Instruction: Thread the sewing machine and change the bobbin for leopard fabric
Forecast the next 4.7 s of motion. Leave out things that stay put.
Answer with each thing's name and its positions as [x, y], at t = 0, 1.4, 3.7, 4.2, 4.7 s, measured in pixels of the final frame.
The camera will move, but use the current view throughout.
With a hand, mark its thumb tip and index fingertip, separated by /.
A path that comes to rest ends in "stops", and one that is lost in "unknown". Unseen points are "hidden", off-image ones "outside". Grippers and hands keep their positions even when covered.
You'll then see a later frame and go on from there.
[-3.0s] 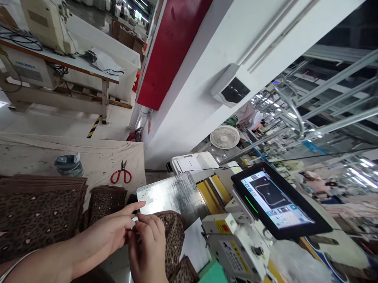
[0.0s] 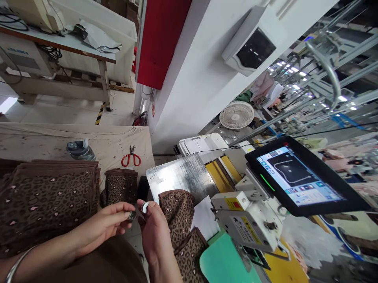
red-handled scissors: [131, 157] [131, 157] [98, 189] [129, 167] [129, 158]
small round bobbin: [145, 208] [122, 220] [63, 136] [57, 167] [79, 186]
metal bobbin case: [132, 215] [123, 222] [64, 137] [58, 168] [81, 186]
left hand: [133, 212]/[134, 212] [127, 221]/[125, 218] [65, 136]/[69, 131] [58, 165]/[64, 165] [82, 182]/[86, 182]
right hand: [149, 205]/[147, 208] [135, 200]/[136, 207] [108, 171]/[89, 180] [123, 153]/[122, 163] [122, 154]/[122, 155]

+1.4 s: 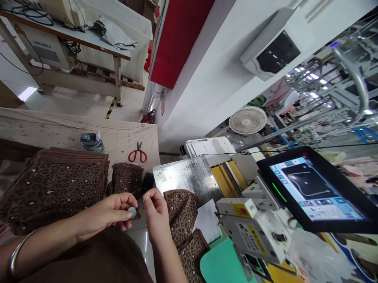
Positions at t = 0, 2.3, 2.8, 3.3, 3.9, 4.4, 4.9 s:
red-handled scissors: [138, 153] [106, 175] [135, 161] [136, 153] [140, 158] stops
small round bobbin: [132, 212] [82, 127] [74, 156] [92, 175] [121, 244] [136, 255] [137, 235]
metal bobbin case: [133, 214] [83, 128] [76, 157] [94, 176] [122, 245] [136, 255] [138, 235]
left hand: [137, 213]/[134, 210] [83, 127]/[87, 123] [75, 154]/[80, 154] [96, 172]/[98, 172] [124, 243]/[126, 237] [138, 252]/[137, 252] [139, 234]/[140, 233]
right hand: [145, 195]/[145, 201] [120, 164]/[101, 171] [132, 148]/[130, 157] [131, 149]/[131, 150] [126, 246]/[121, 248] [140, 273]/[137, 276] [138, 250]/[136, 253]

